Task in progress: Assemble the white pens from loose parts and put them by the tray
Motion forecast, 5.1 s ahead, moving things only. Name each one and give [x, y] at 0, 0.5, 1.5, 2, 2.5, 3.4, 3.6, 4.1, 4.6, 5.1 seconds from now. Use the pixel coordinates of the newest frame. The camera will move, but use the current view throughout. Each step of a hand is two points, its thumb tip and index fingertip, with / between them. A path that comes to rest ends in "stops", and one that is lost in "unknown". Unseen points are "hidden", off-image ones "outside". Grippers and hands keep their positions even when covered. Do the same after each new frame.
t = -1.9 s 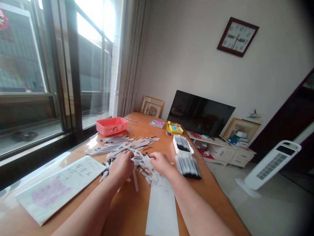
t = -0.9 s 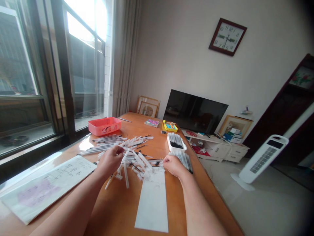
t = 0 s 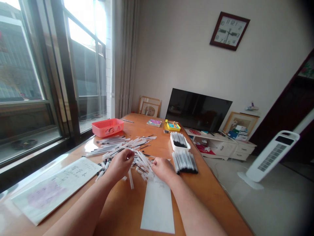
white pen barrel: hidden hidden [129, 146] [125, 145] [124, 145] [132, 150] [132, 150] [139, 153] [154, 171] [155, 170]
thin ink refill: hidden hidden [142, 146] [142, 146] [139, 148] [147, 160] [155, 158] [167, 156] [176, 153] [175, 151]
left hand: [133, 157]/[134, 157] [138, 160]/[143, 153] [132, 148]/[131, 149] [129, 146]/[129, 148] [129, 146]/[128, 147] [136, 150]/[136, 152] [137, 151]/[136, 153] [143, 155]/[142, 156] [155, 174]/[156, 175] [155, 174]/[156, 176]
right hand: [154, 166]/[155, 168] [151, 166]/[151, 167] [153, 159]/[152, 156] [147, 159]/[147, 157] [145, 159]/[146, 158] [153, 164]/[152, 165] [157, 163]/[155, 156] [167, 152]/[165, 152] [182, 147]/[177, 147] [172, 150]/[168, 149]

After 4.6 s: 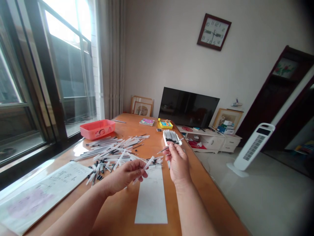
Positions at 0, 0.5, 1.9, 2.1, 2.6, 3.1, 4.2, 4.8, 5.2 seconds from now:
white pen barrel: [145, 168] [146, 167] [137, 158] [137, 158] [136, 158] [137, 159] [144, 164] stops
left hand: [146, 171]/[148, 172] [146, 171]/[148, 173] [138, 160]/[139, 161] [138, 160]/[138, 162] [139, 160]/[139, 162] [140, 161]/[140, 163] [145, 168]/[146, 171] stops
right hand: [171, 143]/[167, 144] [162, 147]/[159, 146] [161, 161]/[158, 160] [160, 164]/[157, 163] [158, 163]/[157, 164] [154, 162]/[156, 164] [155, 155]/[154, 153] [154, 156]/[153, 154] [153, 157]/[152, 156]

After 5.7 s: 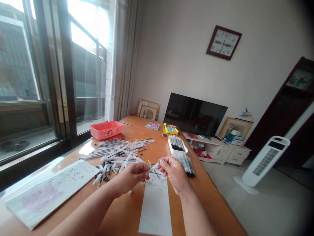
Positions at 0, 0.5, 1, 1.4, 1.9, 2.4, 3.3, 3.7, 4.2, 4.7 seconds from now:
white pen barrel: [152, 169] [151, 171] [148, 174] [149, 171] [150, 170] [149, 170] [149, 169] [146, 173] [143, 165] [137, 163]
left hand: [151, 176]/[151, 177] [152, 175]/[152, 178] [153, 176]/[150, 180] [153, 174]/[148, 177] [152, 173]/[149, 176] [152, 168]/[153, 177] [152, 168]/[151, 176] [152, 170]/[149, 176] [146, 159]/[145, 164] [134, 149]/[137, 152]
right hand: [160, 160]/[159, 163] [159, 159]/[160, 167] [156, 161]/[158, 171] [157, 159]/[154, 165] [157, 159]/[154, 164] [158, 158]/[155, 165] [157, 159]/[156, 164] [155, 159]/[156, 166] [151, 160]/[150, 167] [139, 174]/[142, 178]

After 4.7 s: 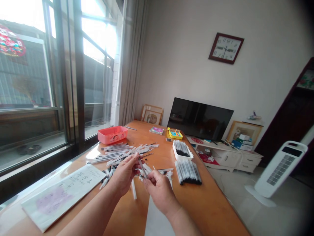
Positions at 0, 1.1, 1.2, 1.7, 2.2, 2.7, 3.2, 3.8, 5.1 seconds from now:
left hand: [140, 154]/[143, 157] [140, 155]/[144, 155] [141, 156]/[146, 156] [135, 152]/[136, 152] [134, 152]/[135, 153] [133, 152]/[135, 152] [132, 151]/[133, 151] [132, 152]/[134, 152] [142, 157]/[140, 159]
right hand: [144, 180]/[147, 183] [152, 174]/[147, 183] [152, 173]/[147, 181] [159, 173]/[159, 175] [145, 189]/[147, 188] [144, 191]/[146, 191] [150, 182]/[146, 177] [157, 169]/[160, 170] [156, 168]/[158, 170]

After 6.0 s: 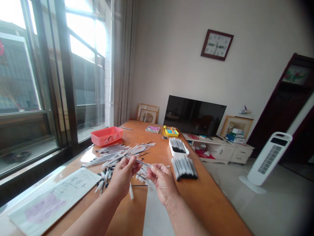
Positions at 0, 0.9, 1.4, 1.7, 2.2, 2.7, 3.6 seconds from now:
left hand: [138, 156]/[136, 160] [149, 170]/[153, 164] [146, 167]/[149, 161] [146, 166]/[148, 163] [146, 166]/[148, 165] stops

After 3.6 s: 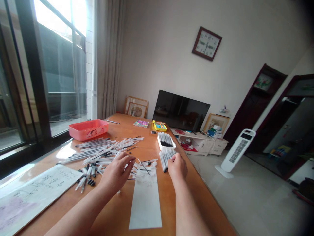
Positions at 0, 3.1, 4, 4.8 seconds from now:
left hand: [135, 161]/[137, 161] [134, 161]/[136, 160] [133, 161]/[135, 160] [126, 159]/[128, 157]
right hand: [173, 161]/[173, 160] [164, 158]/[164, 157] [161, 162]/[163, 165] [147, 170]/[149, 172]

